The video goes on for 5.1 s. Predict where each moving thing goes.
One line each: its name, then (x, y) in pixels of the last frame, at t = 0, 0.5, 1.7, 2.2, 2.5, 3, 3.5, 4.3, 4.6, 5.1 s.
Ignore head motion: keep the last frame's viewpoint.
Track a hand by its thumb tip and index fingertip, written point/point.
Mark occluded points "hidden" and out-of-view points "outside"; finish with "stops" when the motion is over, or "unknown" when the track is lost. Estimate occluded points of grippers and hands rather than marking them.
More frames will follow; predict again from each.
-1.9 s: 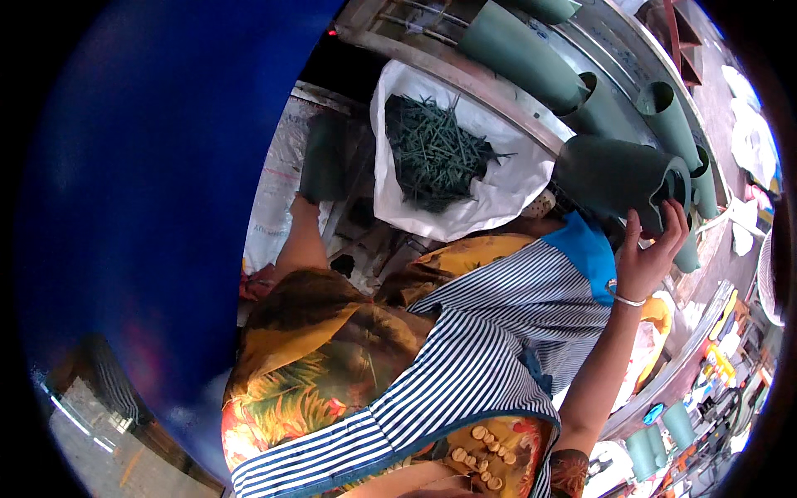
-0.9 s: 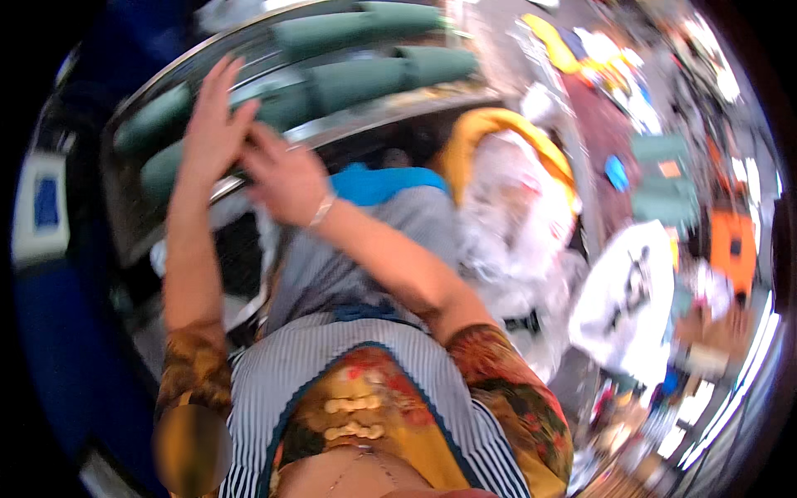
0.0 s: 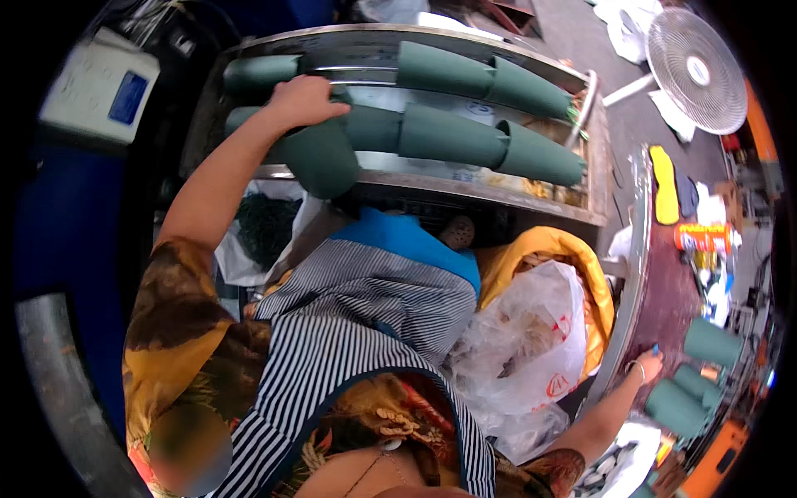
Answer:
green plastic jug body: (320, 149) (293, 154) (272, 132) (287, 186) (298, 197) (378, 176) (416, 238) (427, 260) (405, 281) (403, 306)
blue cloth: (655, 350) (370, 148) (285, 198) (350, 244) (382, 141) (499, 264) (641, 359) stops
wooden handle: hidden hidden hidden hidden hidden hidden hidden hidden (383, 299) (346, 309)
left hand: (344, 108)/(322, 97) (263, 165)/(248, 146) (199, 175)/(221, 163) (202, 166)/(248, 150) (199, 155)/(249, 150) (261, 217)/(262, 174) (351, 194)/(357, 191) (337, 195)/(360, 236) (325, 207)/(341, 267) (329, 226)/(338, 268)
right hand: (654, 343)/(658, 350) (380, 177)/(391, 157) (299, 161)/(315, 129) (371, 190)/(341, 180) (362, 178)/(356, 155) (533, 247)/(510, 235) (590, 305)/(590, 305) (597, 317)/(610, 315) (387, 313)/(401, 295) (335, 317)/(350, 305)

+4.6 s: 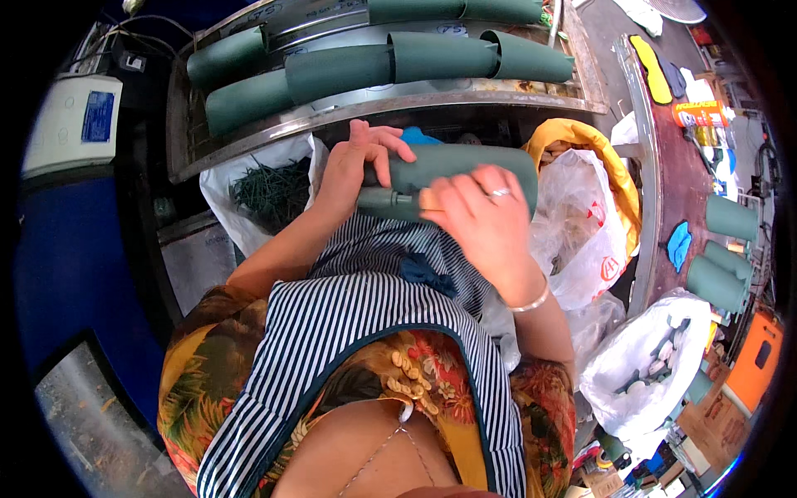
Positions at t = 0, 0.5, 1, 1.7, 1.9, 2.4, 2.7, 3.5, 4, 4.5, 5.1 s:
green plastic jug body: (448, 177) (451, 205) (435, 185) (379, 139) (388, 145) (397, 158) (401, 160) (401, 155) (385, 143) (384, 142) (341, 179)
wooden handle: (431, 199) (394, 222) (374, 176) (307, 114) (318, 111) (327, 120) (333, 121) (332, 119) (323, 100) (334, 97) (279, 136)
round green base cap: hidden hidden hidden hidden hidden hidden hidden hidden hidden (521, 340) (453, 175)
large clear plastic bag of caps: (567, 334) (567, 334) (567, 334) (497, 320) (499, 335) (499, 350) (515, 346) (535, 347) stops
left hand: (351, 120)/(378, 182) (358, 141)/(375, 185) (333, 161)/(373, 141) (301, 125)/(300, 99) (314, 122)/(308, 102) (324, 133)/(319, 109) (327, 132)/(327, 108) (326, 128)/(324, 106) (310, 113)/(310, 90) (308, 109)/(310, 92) (247, 161)/(260, 145)
right hand: (438, 214)/(449, 190) (384, 235)/(398, 217) (489, 285)/(495, 285) (444, 335)/(453, 333) (452, 357)/(465, 352) (496, 409)/(495, 417) (556, 389)/(556, 382) (530, 342)/(535, 345) (518, 310)/(530, 314) (513, 342)/(521, 344) (457, 214)/(476, 172)

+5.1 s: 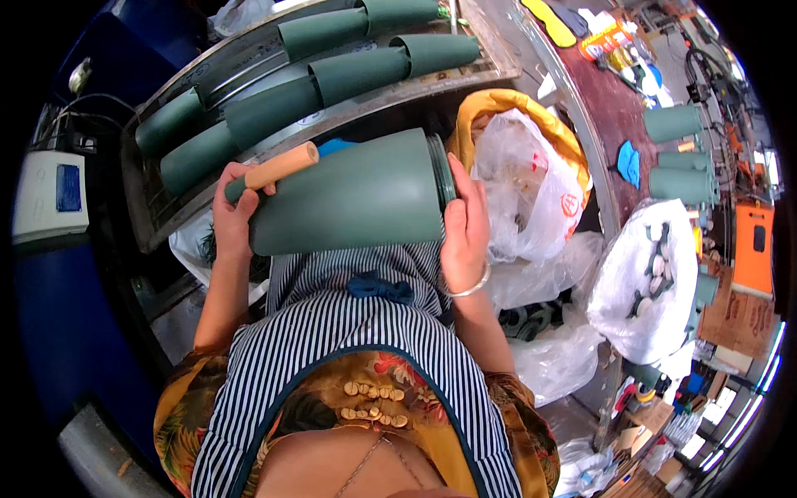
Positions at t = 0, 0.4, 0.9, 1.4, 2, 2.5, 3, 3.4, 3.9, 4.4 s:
green plastic jug body: (346, 197) (362, 187) (389, 179) (362, 199) (342, 197) (362, 180) (356, 164) (419, 130) (396, 124) (387, 114)
wooden handle: (281, 166) (288, 145) (317, 134) (327, 117) (352, 259) (314, 181) (301, 151) (360, 144) (344, 159) (340, 151)
round green base cap: (442, 174) (470, 186) (499, 182) (468, 197) (432, 180) (413, 173) (388, 108) hidden hidden hidden
green and white jug lid: hidden hidden hidden hidden hidden hidden hidden (559, 204) (453, 154) (451, 140)
left hand: (252, 194)/(255, 181) (251, 175)/(261, 156) (274, 159)/(277, 145) (290, 128)/(296, 137) (298, 238)/(294, 226) (288, 191)/(287, 171) (307, 162)/(308, 161) (372, 145)/(381, 154) (369, 150)/(390, 161) (369, 144)/(390, 152)
right hand: (455, 206)/(460, 169) (480, 232)/(477, 170) (500, 225)/(502, 168) (454, 250)/(459, 204) (427, 150)/(397, 149) (521, 164)/(516, 163) (628, 294)/(628, 295) (581, 235)/(583, 223) (458, 193)/(469, 140) (446, 176)/(465, 114)

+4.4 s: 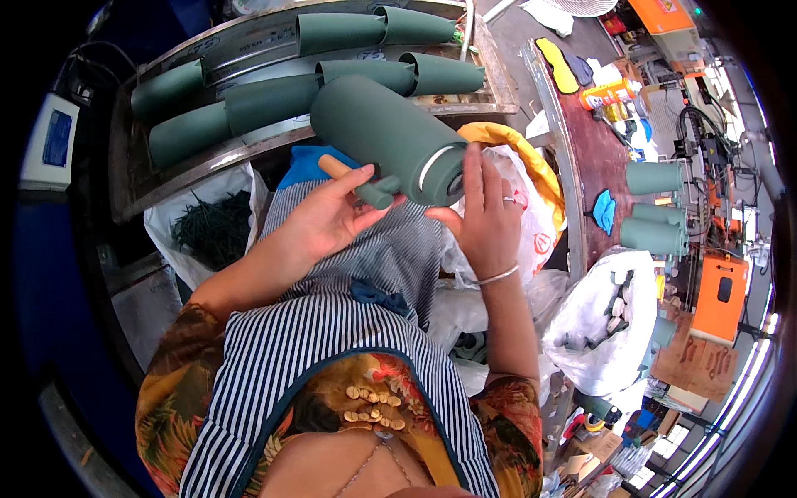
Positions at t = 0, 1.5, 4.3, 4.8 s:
green plastic jug body: (386, 137) (613, 157) hidden (642, 178)
green plastic jug body: hidden hidden (208, 303) (161, 257)
green and white jug lid: (445, 174) (650, 154) hidden hidden
left hand: (364, 165)/(382, 174) (337, 180)/(341, 161) (203, 332)/(203, 328) (144, 300)/(149, 281)
right hand: (433, 207)/(463, 152) (631, 164)/(626, 173) (123, 311)/(133, 212) (197, 284)/(183, 238)

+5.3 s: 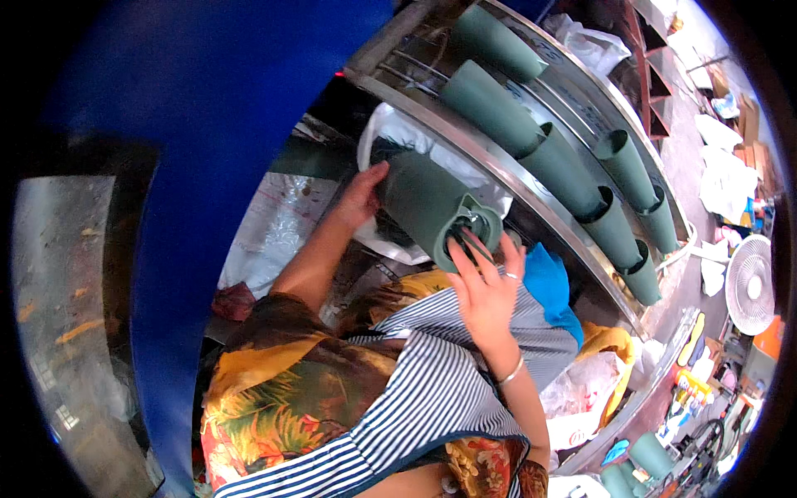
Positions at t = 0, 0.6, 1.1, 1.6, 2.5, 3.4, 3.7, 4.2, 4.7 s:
green plastic jug body: (433, 209) (424, 190) (613, 100) (590, 108) stops
green plastic jug body: (311, 159) (311, 159) (311, 159) (311, 159) (303, 159) (308, 201) (304, 208) hidden hidden
green plastic jug body: (501, 44) (501, 44) (501, 44) (501, 44) (501, 44) (501, 44) (501, 44) (501, 44) (495, 22)
left hand: (380, 164)/(398, 167) (369, 152)/(382, 154) (559, 58)/(552, 51) (556, 75)/(550, 63) (273, 146)/(257, 152) (269, 235)/(264, 240) (268, 240)/(263, 244) (430, 55)/(429, 34) (523, 61)/(524, 59)
right hand: (449, 276)/(457, 242) (489, 282)/(515, 249) (506, 302)/(519, 291) (505, 299)/(517, 287) (508, 302)/(515, 291) (507, 303)/(511, 293) (506, 302)/(511, 292) (506, 300)/(514, 288) (517, 296)/(526, 284)

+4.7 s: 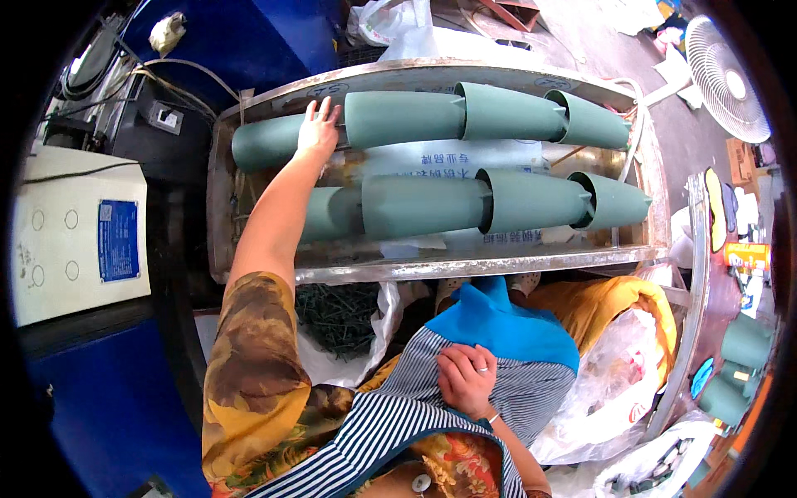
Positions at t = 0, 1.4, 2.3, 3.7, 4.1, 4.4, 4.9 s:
green plastic jug body: (274, 142) (333, 275) (370, 281) (422, 302) (441, 408) (562, 385) (540, 368)
blue cloth: (701, 377) (701, 377) (571, 286) (490, 345) (566, 318) (599, 303) (706, 391)
left hand: (329, 137)/(331, 132) (285, 224)/(257, 201) (354, 257)/(339, 230) (291, 354)/(310, 334) (308, 400)/(316, 366) (438, 430)/(441, 419) (490, 345)/(482, 329)
right hand: (445, 370)/(443, 359) (686, 382)/(699, 384) (583, 314)/(592, 298) (493, 313)/(450, 289) (502, 326)/(495, 305) (622, 302)/(610, 298) (669, 357)/(666, 358)

